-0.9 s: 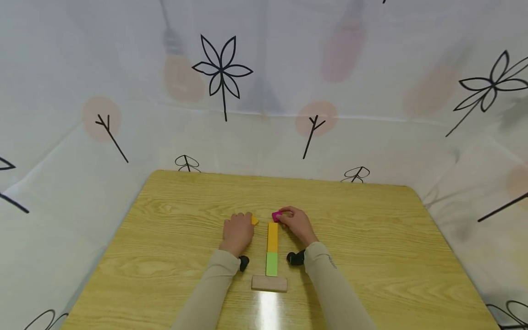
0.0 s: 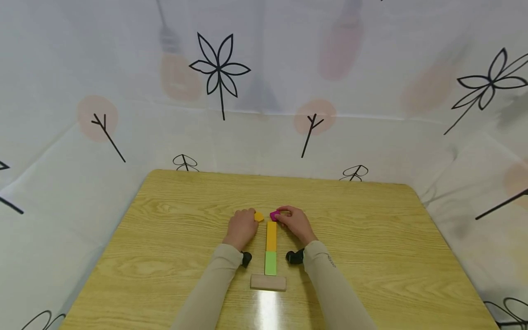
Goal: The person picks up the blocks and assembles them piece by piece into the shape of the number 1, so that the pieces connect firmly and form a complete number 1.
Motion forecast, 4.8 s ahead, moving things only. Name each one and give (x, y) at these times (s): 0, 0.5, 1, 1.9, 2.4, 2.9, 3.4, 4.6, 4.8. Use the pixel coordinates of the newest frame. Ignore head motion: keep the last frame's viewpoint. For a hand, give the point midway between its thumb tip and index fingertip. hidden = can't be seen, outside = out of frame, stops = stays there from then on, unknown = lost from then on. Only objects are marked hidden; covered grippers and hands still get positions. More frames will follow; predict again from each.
left hand: (262, 219) (267, 219) (269, 218) (270, 219) (272, 219) (272, 219) (271, 219) (257, 230) (250, 233)

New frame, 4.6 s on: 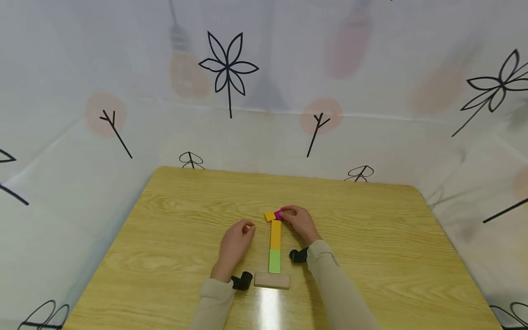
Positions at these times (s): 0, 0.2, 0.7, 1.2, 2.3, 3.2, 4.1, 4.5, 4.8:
small red cube: (238, 234) (238, 234) (238, 234) (238, 234) (240, 240) (242, 239) (246, 235) (249, 232) (251, 228)
left hand: (262, 228) (255, 231) (243, 235) (243, 234) (247, 243) (249, 241) (253, 238) (256, 234) (257, 231)

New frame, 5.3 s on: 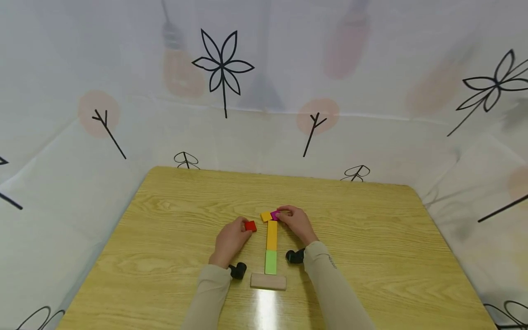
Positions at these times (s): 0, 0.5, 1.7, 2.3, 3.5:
small red cube: (250, 226) (255, 222) (257, 219) stops
left hand: (256, 228) (261, 224) stops

